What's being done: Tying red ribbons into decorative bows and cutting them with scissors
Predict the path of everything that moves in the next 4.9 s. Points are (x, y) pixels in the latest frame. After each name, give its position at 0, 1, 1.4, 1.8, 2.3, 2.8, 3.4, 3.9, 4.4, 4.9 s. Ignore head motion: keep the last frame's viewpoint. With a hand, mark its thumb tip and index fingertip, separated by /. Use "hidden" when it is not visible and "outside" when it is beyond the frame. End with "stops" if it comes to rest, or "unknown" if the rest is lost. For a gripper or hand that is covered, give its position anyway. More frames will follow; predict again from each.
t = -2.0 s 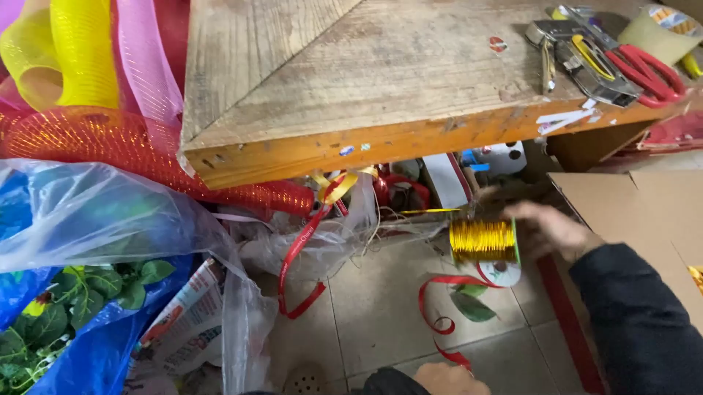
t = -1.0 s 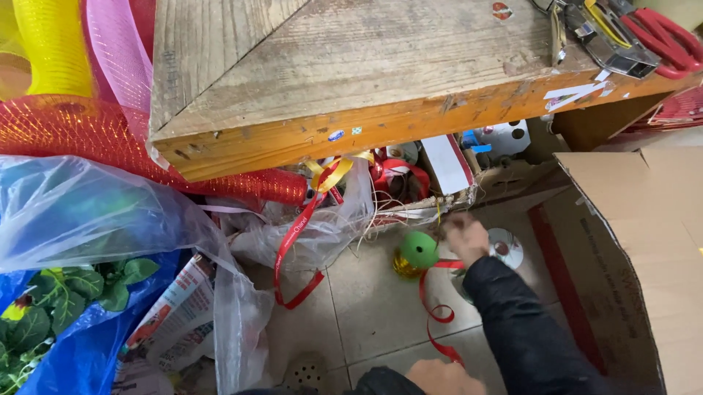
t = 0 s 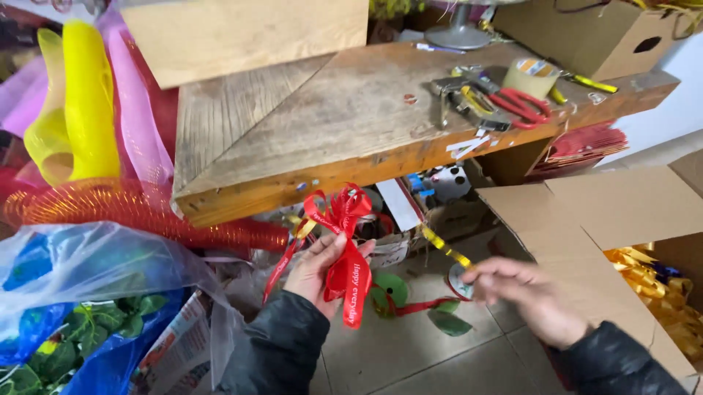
red ribbon bow: (343, 244) (334, 238) (324, 229) (331, 229) (323, 237) (328, 243) (365, 258) (367, 255) (357, 243) (336, 235)
red-handled scissors: (507, 101) (496, 95) (502, 103) (614, 152) (442, 378) (454, 361) (463, 362) (475, 351) (472, 323) (400, 145)
gold twist tie piece: (445, 248) (374, 268) (354, 253) (361, 253) (392, 261) (403, 265) (420, 297) (405, 291) hidden hidden
left hand: (340, 241)/(339, 235) (329, 239)/(323, 233) (319, 232)/(316, 227) (324, 229)/(319, 225) (316, 232)/(328, 230) (326, 237)/(340, 223) (360, 259)/(370, 257) (360, 255)/(361, 247) (349, 245)/(351, 236) (332, 233)/(336, 226)
right hand: (483, 280)/(465, 281) (515, 118)/(509, 104) (508, 124)/(526, 108) (596, 194)/(599, 173) outside/(454, 386) (472, 370)/(418, 379) (486, 360)/(423, 374) (490, 355)/(444, 382) (508, 327)/(448, 360) (395, 170)/(421, 158)

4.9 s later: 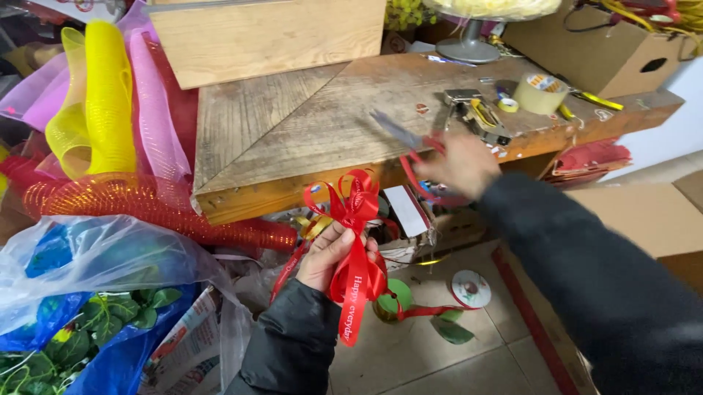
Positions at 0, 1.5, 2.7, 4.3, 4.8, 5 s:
red ribbon bow: (356, 236) (424, 291) (451, 305) (436, 301) (447, 307) (451, 310)
red-handled scissors: (420, 151) (398, 127) stops
left hand: (353, 233)/(356, 227) (429, 287)/(421, 282) (432, 302)/(434, 303) (426, 283)/(427, 281) unknown
right hand: (412, 175)/(437, 165) (475, 295)/(465, 290) (452, 307)/(444, 301) (460, 300)/(460, 292) unknown

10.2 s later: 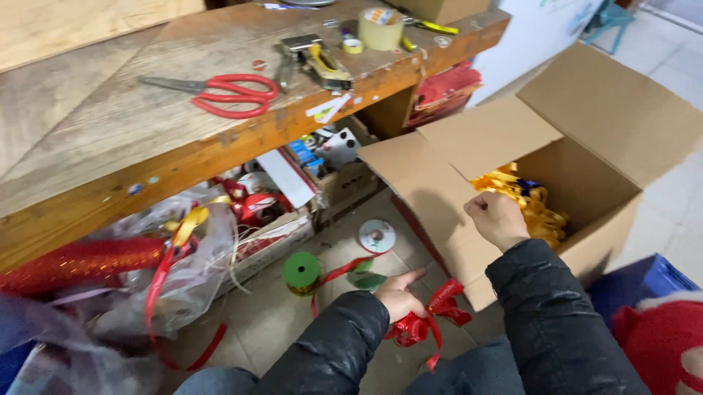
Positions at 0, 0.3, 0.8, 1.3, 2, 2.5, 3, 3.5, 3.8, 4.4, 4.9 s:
red ribbon bow: (428, 316) (426, 313) (395, 307) (435, 264) (317, 259) (298, 261) (276, 264) (301, 256) (307, 253) (320, 288) (320, 274)
cardboard box of yellow bows: (522, 187) (522, 187) (514, 197) (522, 206) (517, 209) (509, 210) (493, 209) stops
gold twist tie piece: hidden hidden hidden hidden (312, 257) (297, 255) (274, 255) (303, 253) (309, 250) (314, 262) (319, 273)
left hand: (423, 314)/(426, 270) (415, 305)/(431, 290) (387, 303)/(400, 270) (417, 276)/(440, 239) (305, 263)/(313, 222) (288, 265)/(283, 237) (267, 267)/(267, 250) (299, 272)/(288, 261) (303, 266)/(286, 256) (325, 287)/(316, 285) (313, 276)/(310, 279)
right hand: (469, 207)/(471, 213) (512, 209)/(512, 213) (545, 243)/(552, 247) (542, 256)/(548, 258) (511, 254)/(513, 253) (507, 255)/(510, 251) (285, 286)/(278, 248) (328, 237)/(323, 230) (309, 264)/(312, 243) (316, 253)/(309, 247) (333, 239)/(326, 224)

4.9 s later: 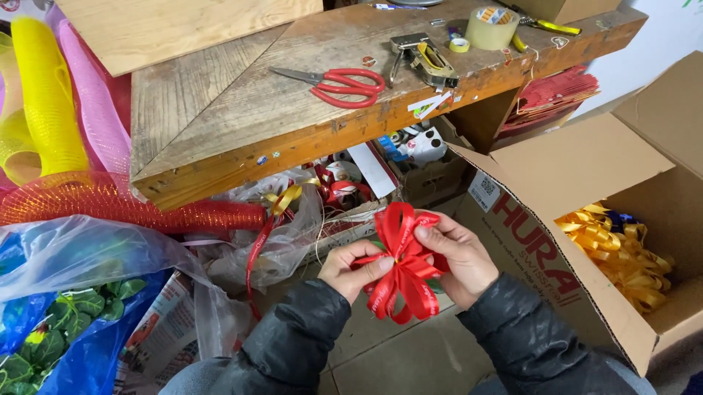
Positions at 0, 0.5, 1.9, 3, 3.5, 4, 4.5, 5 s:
red ribbon bow: (401, 261) (395, 258) (397, 259) (396, 224) (409, 240) (420, 230) (417, 234) (414, 252)
left hand: (395, 261)/(390, 264) (391, 261)/(385, 263) (398, 270)/(389, 246) unknown
right hand: (418, 231)/(411, 216) (419, 226)/(417, 203) (426, 234)/(424, 197) (406, 242)/(409, 234) (413, 240)/(411, 229) (425, 233)/(430, 220) (413, 231)/(421, 218) (405, 253)/(413, 231)

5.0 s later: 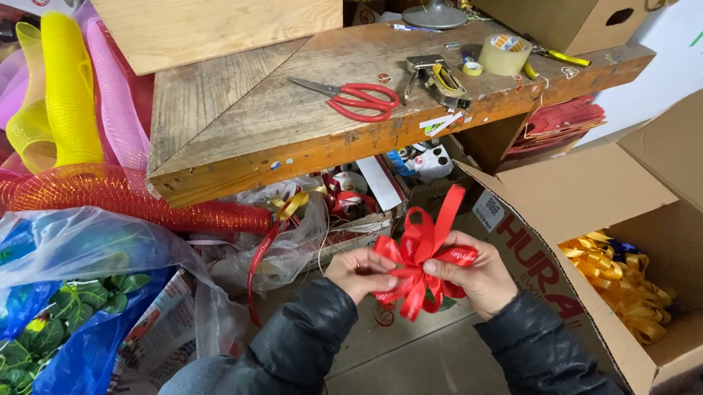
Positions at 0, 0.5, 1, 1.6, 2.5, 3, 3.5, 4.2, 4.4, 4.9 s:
red ribbon bow: (422, 267) (423, 261) (415, 271) (416, 265) (414, 268) (407, 274) (412, 267) (406, 268) (404, 272) (400, 271)
left hand: (398, 280)/(393, 263) (390, 269)/(386, 255) (394, 272)/(393, 268) (388, 292)/(407, 271) (395, 277)/(387, 238) (394, 262)/(388, 244) (407, 273)/(398, 268) (397, 257)/(393, 247) (374, 252)/(375, 237) (411, 279)/(402, 249)
right hand: (414, 268)/(422, 247) (417, 258)/(426, 243) (406, 272)/(415, 252) (409, 265)/(418, 248) (409, 264)/(417, 250) (400, 274)/(409, 264) (402, 262)/(417, 270) (403, 261)/(410, 262) (401, 262)/(407, 258) (414, 256)/(413, 241)

